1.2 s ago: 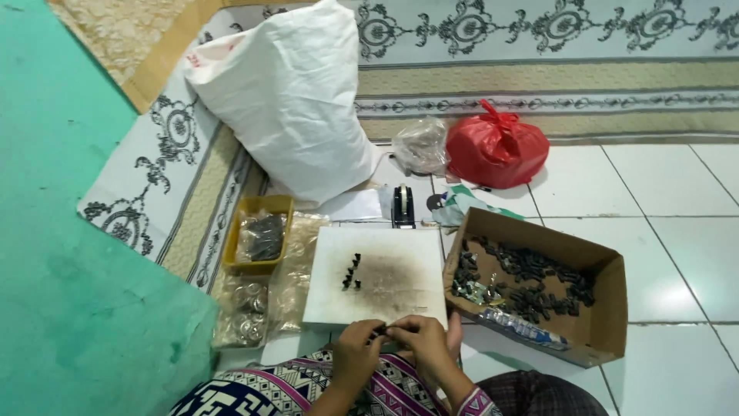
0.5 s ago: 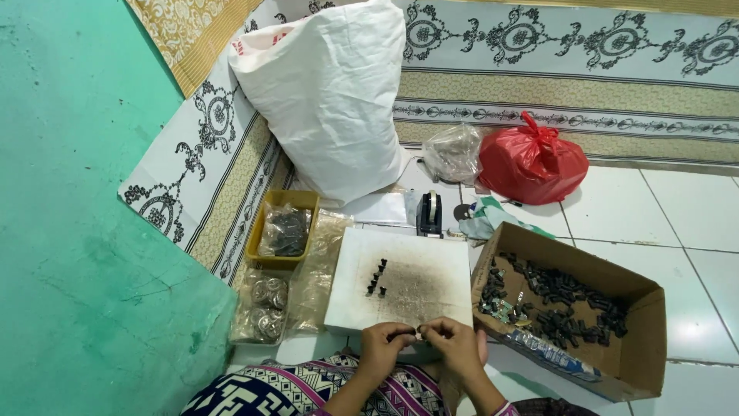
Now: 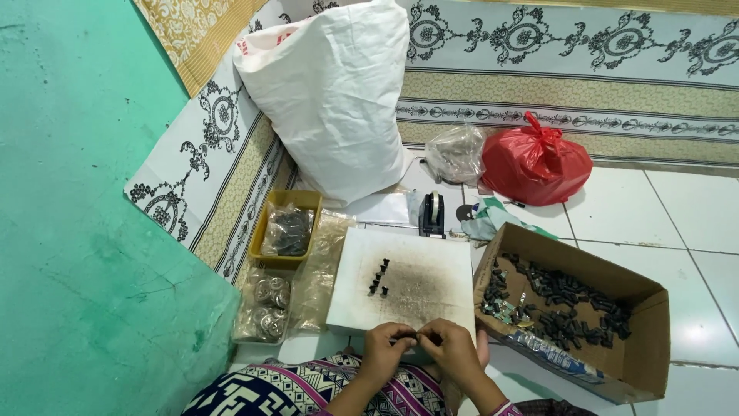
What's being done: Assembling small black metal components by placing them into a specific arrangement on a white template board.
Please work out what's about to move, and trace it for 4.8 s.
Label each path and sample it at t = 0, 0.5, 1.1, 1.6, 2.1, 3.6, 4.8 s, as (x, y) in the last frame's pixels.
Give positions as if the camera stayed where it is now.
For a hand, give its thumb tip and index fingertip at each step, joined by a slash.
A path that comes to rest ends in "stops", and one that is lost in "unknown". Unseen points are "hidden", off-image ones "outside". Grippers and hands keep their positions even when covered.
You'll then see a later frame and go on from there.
small black component: (417, 335) (420, 340) (419, 341) (412, 310) (396, 284) (380, 281) (380, 281)
left hand: (411, 344)/(414, 333) (418, 348)/(417, 340) (417, 347)/(415, 339) (404, 323)/(405, 306) (393, 320)/(396, 304) (547, 304)/(551, 298) (396, 352)/(395, 340)
right hand: (424, 341)/(423, 337) (430, 345)/(426, 340) (426, 342)/(423, 342) (416, 318)/(414, 309) (397, 288)/(398, 280) (553, 307)/(545, 297) (409, 344)/(406, 342)

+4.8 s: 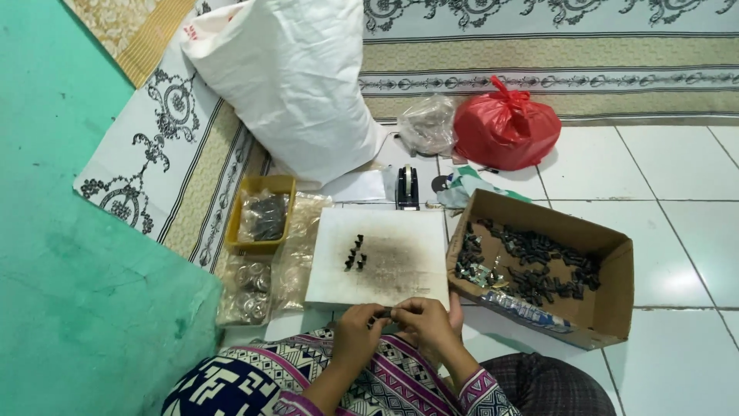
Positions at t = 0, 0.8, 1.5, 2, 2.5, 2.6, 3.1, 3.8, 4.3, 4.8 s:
small black component: (385, 313) (391, 291) (390, 295) (390, 293) (391, 294) (390, 294) (378, 278) (359, 245) (360, 245) (374, 243)
left hand: (383, 322)/(382, 311) (392, 301)/(390, 293) (394, 303)/(392, 297) (391, 300)/(390, 292) (393, 302)/(390, 294) (392, 300)/(389, 293) (379, 288)/(379, 274) (377, 286)/(376, 274) (380, 288)/(379, 276) (420, 310)/(428, 296)
right hand: (395, 313)/(393, 312) (401, 292)/(400, 288) (401, 297)/(398, 293) (404, 295)/(402, 292) (403, 298)/(401, 294) (402, 297)/(400, 295) (389, 287)/(391, 280) (369, 248)/(370, 243) (376, 253)/(372, 244) (506, 274)/(509, 261)

